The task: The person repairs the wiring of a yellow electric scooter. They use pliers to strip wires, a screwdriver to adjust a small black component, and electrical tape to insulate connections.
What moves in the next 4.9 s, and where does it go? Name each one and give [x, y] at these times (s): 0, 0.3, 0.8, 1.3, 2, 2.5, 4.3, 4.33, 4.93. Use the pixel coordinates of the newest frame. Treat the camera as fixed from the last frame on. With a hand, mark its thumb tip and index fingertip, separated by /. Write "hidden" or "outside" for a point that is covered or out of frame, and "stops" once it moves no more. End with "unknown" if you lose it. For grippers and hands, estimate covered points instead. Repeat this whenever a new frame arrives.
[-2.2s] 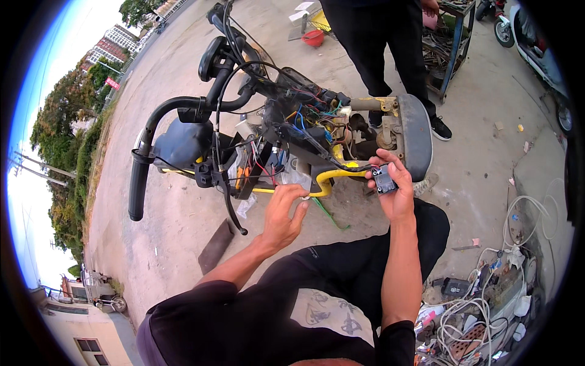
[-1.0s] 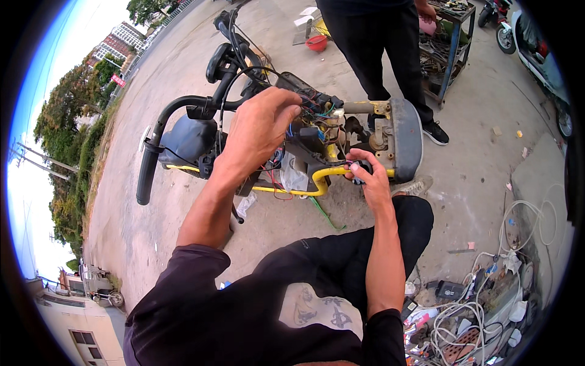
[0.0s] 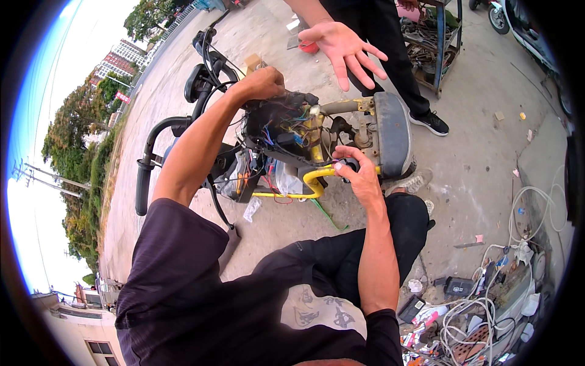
small black electrical component: [349, 167] [349, 166] [347, 163] [348, 162] [349, 162] [349, 161] [342, 154] stops
left hand: [281, 92]/[277, 90] [278, 90]/[276, 90] [281, 94]/[278, 96] [279, 93]/[279, 94] [279, 102]/[282, 102] [279, 107]/[283, 105] [299, 79]/[300, 80] [300, 78]/[300, 80] [293, 120]/[296, 107]
right hand: [337, 165]/[336, 151] [336, 165]/[336, 151] [336, 164]/[336, 149] [335, 162]/[336, 147] [335, 162]/[337, 145] [335, 162]/[336, 146] [343, 158]/[344, 143] [343, 158]/[344, 143] [346, 161]/[350, 134]

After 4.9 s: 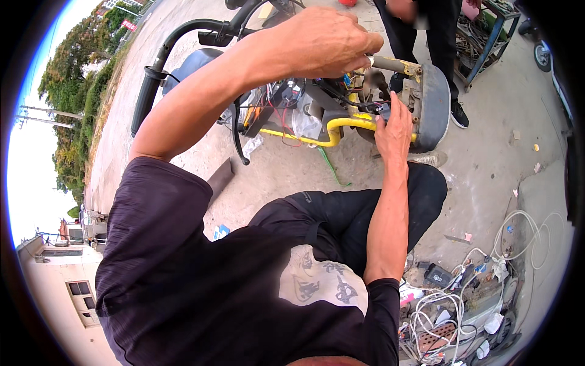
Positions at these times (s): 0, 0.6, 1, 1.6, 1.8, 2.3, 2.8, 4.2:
orange-handled pliers: [252, 113] [252, 113] [253, 111] [256, 109] [256, 113] [257, 124] [348, 175] [389, 142]
left hand: [360, 57]/[367, 44] [262, 161]/[264, 162] [249, 113]/[247, 109] [261, 108]/[257, 108] [261, 113]/[255, 113] [256, 127]/[257, 129] [332, 183]/[338, 168] [373, 128]/[401, 134]
right hand: [380, 118]/[393, 93] [412, 132]/[430, 114] [437, 213]/[458, 209] [432, 250]/[448, 246] [430, 253]/[445, 248] [365, 200]/[385, 188] [343, 179]/[337, 171] [383, 147]/[395, 145]

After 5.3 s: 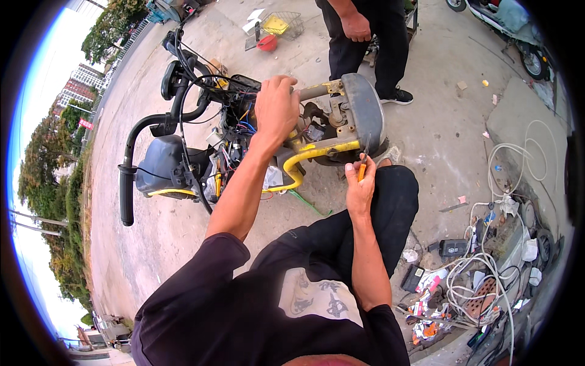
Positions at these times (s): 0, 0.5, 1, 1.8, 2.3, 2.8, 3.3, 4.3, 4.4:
orange-handled pliers: [363, 165] [359, 165] [328, 138] [300, 121] [301, 118] [300, 107] [300, 108] [302, 100] [322, 102]
bundle of colored scooter wires: [245, 105] [258, 105] [277, 97] [271, 103] [272, 106] [268, 106] [267, 104] [262, 106] [255, 107]
left hand: [298, 94]/[293, 83] [270, 81]/[266, 79] [277, 79]/[277, 76] [278, 98]/[278, 94] [278, 99]/[278, 95] [279, 98]/[279, 93] [277, 95]/[278, 91] [280, 99]/[279, 91] [286, 102]/[283, 86]
right hand: [346, 164]/[359, 156] [349, 169]/[353, 155] [319, 142]/[321, 133] [292, 112]/[291, 124] [293, 115]/[294, 124] [297, 118]/[300, 125] [297, 124]/[313, 104] [300, 112]/[313, 99] [309, 113]/[323, 98]

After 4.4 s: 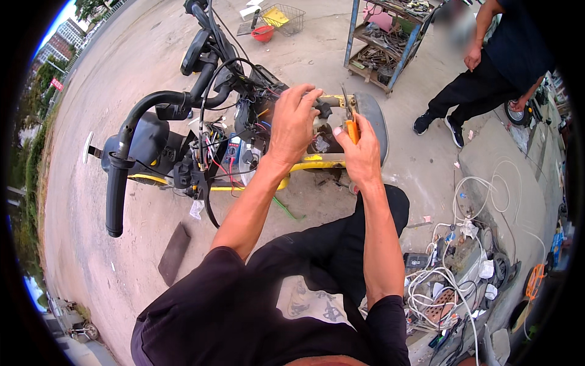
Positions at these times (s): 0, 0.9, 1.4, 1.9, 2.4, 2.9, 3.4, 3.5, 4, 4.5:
orange-handled pliers: [350, 122] [403, 179] [414, 172] [407, 162] [392, 164] [319, 204] [253, 197] [225, 193] [217, 184] [210, 174]
left hand: [314, 112]/[319, 95] [278, 83]/[276, 80] [272, 84]/[272, 82] [277, 95]/[275, 91] [280, 91]/[281, 82] [323, 206]/[313, 190] [255, 193]/[256, 199] [229, 181]/[231, 184] [250, 171]/[251, 167] [245, 164]/[245, 158]
right hand: [338, 130]/[349, 116] [367, 172]/[364, 162] [367, 172]/[363, 161] [362, 171]/[361, 159] [359, 171]/[358, 157] [325, 199]/[314, 197] [305, 205]/[302, 203] [317, 203]/[311, 202] [315, 211]/[310, 223] [317, 210]/[309, 220]

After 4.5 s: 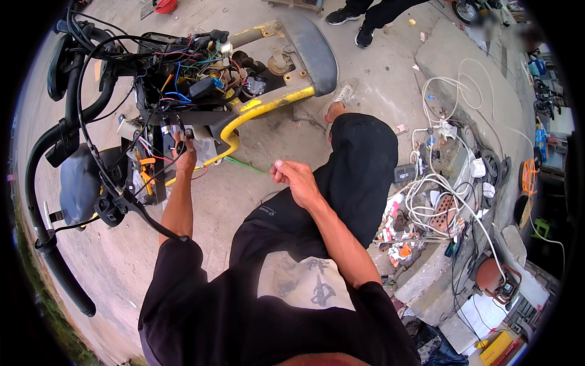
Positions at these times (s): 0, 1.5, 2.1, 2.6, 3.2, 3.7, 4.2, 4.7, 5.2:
roll of black electrical tape: [182, 145] [308, 165] [326, 148] [327, 145] [325, 144] [327, 143] [326, 145] stops
left hand: [190, 140]/[188, 134] [301, 137]/[304, 148] [317, 173]/[312, 154] [317, 168]/[317, 155] [316, 165]/[312, 152] [317, 164]/[313, 151] [307, 159]/[309, 147] [302, 159]/[303, 154] [299, 161]/[298, 148]
right hand: [280, 161]/[276, 175] [308, 185]/[312, 167] [316, 167]/[324, 152] [318, 164]/[329, 155] [318, 162]/[328, 152] [319, 162]/[330, 153] [316, 164]/[328, 154] [318, 165]/[324, 155] [312, 164]/[324, 151]

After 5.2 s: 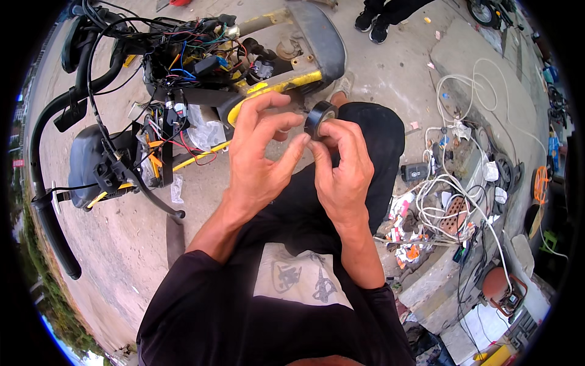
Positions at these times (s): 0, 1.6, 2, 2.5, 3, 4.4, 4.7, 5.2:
roll of black electrical tape: [321, 120] [289, 69] [284, 56] [301, 44] [310, 38] [313, 28] [317, 28] [321, 70]
left hand: [297, 137]/[295, 122] [274, 95]/[271, 87] [267, 90]/[265, 86] [299, 83]/[261, 55] [289, 65]/[287, 51] [294, 60]/[286, 47] [301, 66]/[288, 52] [310, 108]/[314, 88]
right hand: [312, 141]/[323, 126] [291, 89]/[295, 70] [289, 77]/[293, 59] [303, 65]/[308, 50] [310, 64]/[316, 43] [317, 60]/[324, 32] [319, 61]/[325, 35] [328, 94]/[335, 78]

